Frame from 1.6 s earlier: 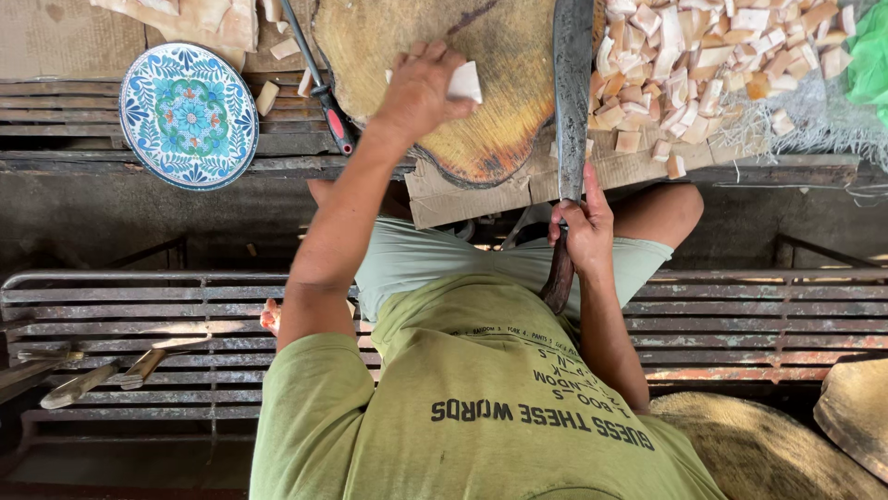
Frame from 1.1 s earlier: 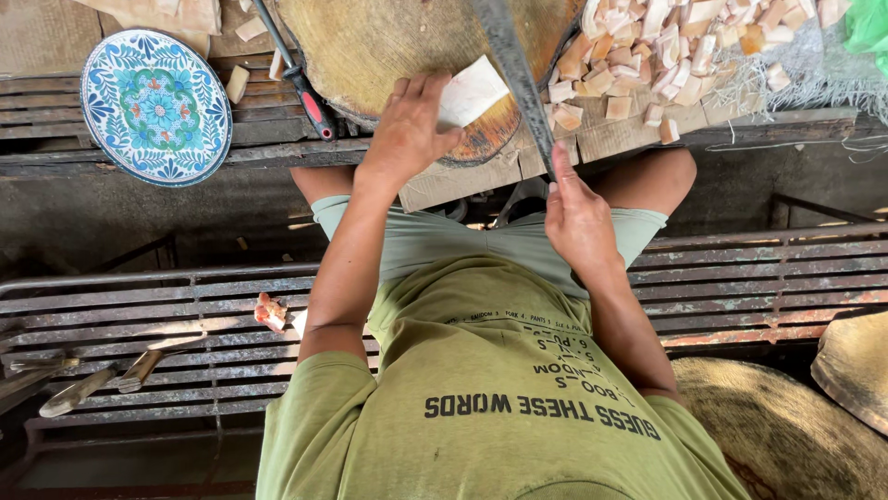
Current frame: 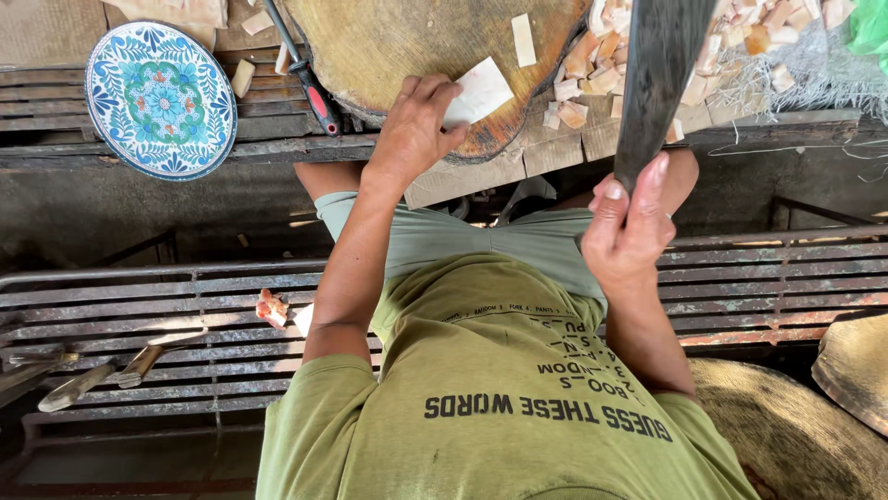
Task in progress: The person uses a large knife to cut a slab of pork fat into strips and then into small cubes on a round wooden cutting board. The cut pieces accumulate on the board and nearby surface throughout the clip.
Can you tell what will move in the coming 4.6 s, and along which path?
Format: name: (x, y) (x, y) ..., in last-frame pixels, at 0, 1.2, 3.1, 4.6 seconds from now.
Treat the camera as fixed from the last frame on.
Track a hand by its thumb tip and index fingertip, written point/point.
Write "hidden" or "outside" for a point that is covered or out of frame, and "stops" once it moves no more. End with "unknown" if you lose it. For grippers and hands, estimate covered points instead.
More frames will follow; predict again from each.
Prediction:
large machete-like knife: (658, 76) (516, 83) (572, 69) (520, 68)
pinkish pork fat strip: hidden hidden outside (500, 85)
left hand: (460, 125)/(455, 88) (456, 132)/(440, 96) outside (478, 120)/(471, 75)
right hand: (604, 189)/(641, 150) (562, 199)/(570, 161) (586, 171)/(600, 129) (569, 180)/(580, 136)

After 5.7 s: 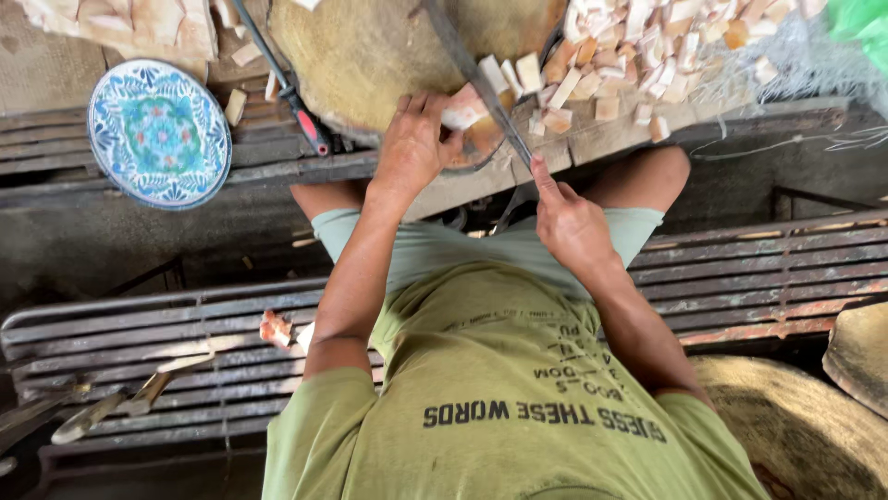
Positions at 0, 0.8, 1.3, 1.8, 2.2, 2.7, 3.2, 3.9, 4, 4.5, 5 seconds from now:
large machete-like knife: (488, 94) (601, 80) (499, 94) (550, 63) (555, 68) (556, 87) (525, 75) (519, 76) (557, 65) (547, 68) (532, 73)
long white pork fat strip: hidden hidden hidden outside outside (480, 86) (478, 106) (473, 102) (474, 106) (472, 112) (463, 120)
left hand: (455, 133)/(444, 103) (458, 138)/(438, 99) (359, 52)/(336, 7) (327, 1)/outside (345, 16)/outside (452, 121)/(460, 88) (458, 139)/(462, 108) (448, 143)/(441, 105) (451, 144)/(441, 105) (464, 137)/(454, 112) (464, 145)/(449, 116)
right hand: (547, 196)/(544, 151) (577, 200)/(604, 165) (553, 219)/(553, 174) (585, 175)/(592, 128) (580, 171)/(590, 126) (575, 187)/(588, 136) (573, 186)/(581, 141) (566, 194)/(573, 147) (586, 191)/(602, 149) (586, 197)/(596, 156) (571, 206)/(582, 162)

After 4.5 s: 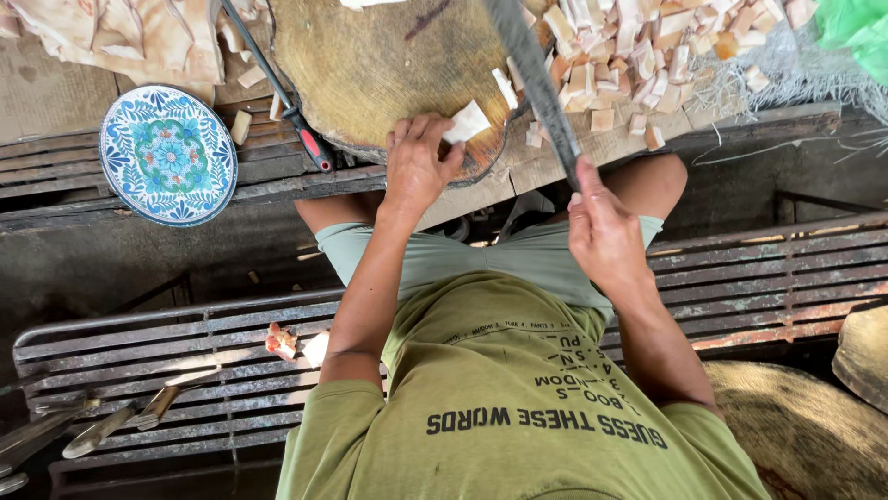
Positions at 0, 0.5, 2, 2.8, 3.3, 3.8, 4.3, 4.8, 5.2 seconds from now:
large machete-like knife: (536, 81) (521, 86) (530, 81) (549, 77) (506, 92) (486, 111) (516, 78) (537, 66) (533, 65)
pale pork fat strip: hidden hidden (460, 98) (459, 119) (453, 123) (463, 113) hidden hidden hidden
left hand: (458, 148)/(448, 124) (458, 155)/(443, 128) (456, 97)/(448, 81) (458, 147)/(447, 110) (451, 141)/(440, 116) (440, 139)/(419, 110) outside outside (421, 52)/(419, 24)
right hand: (578, 205)/(586, 164) (563, 213)/(573, 170) (564, 181)/(571, 135) (587, 198)/(600, 154) (566, 209)/(569, 165) (547, 214)/(550, 167) (566, 181)/(570, 136) (566, 165)/(578, 119) (564, 164)/(575, 120)

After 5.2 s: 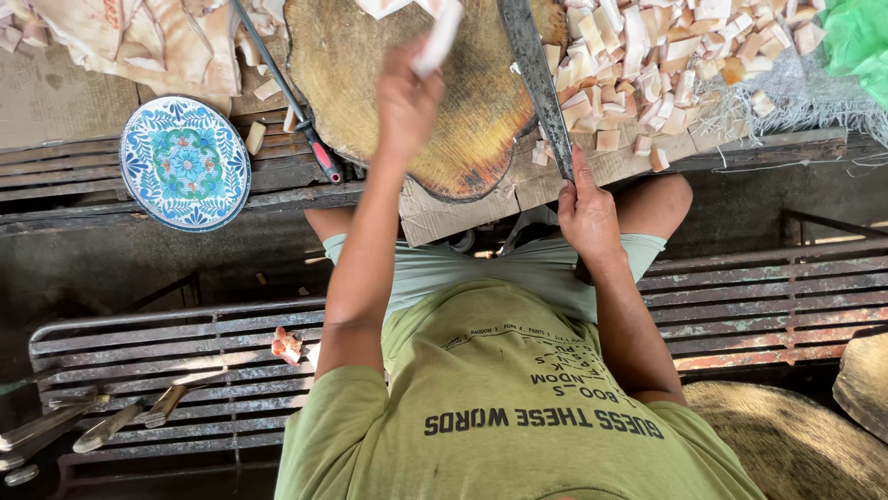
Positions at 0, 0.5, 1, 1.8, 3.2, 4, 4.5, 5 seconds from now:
large machete-like knife: (540, 86) (534, 91) (531, 91) (535, 88) (488, 119) (545, 100) (496, 122) (585, 55)
narrow pork fat strip: (437, 37) (467, 117) (471, 130) (472, 139) (466, 133) (455, 139) (470, 116) hidden
left hand: (431, 70)/(430, 43) (465, 135)/(456, 111) (471, 145)/(465, 118) (473, 159)/(462, 139) (464, 153)/(454, 134) (458, 160)/(444, 138) (357, 36)/(357, 17) (389, 1)/outside
right hand: (568, 183)/(579, 142) (562, 182)/(574, 138) (560, 180)/(572, 137) (554, 182)/(568, 139) (548, 218)/(540, 173) (565, 215)/(578, 177) (556, 232)/(552, 190) (604, 160)/(611, 117)

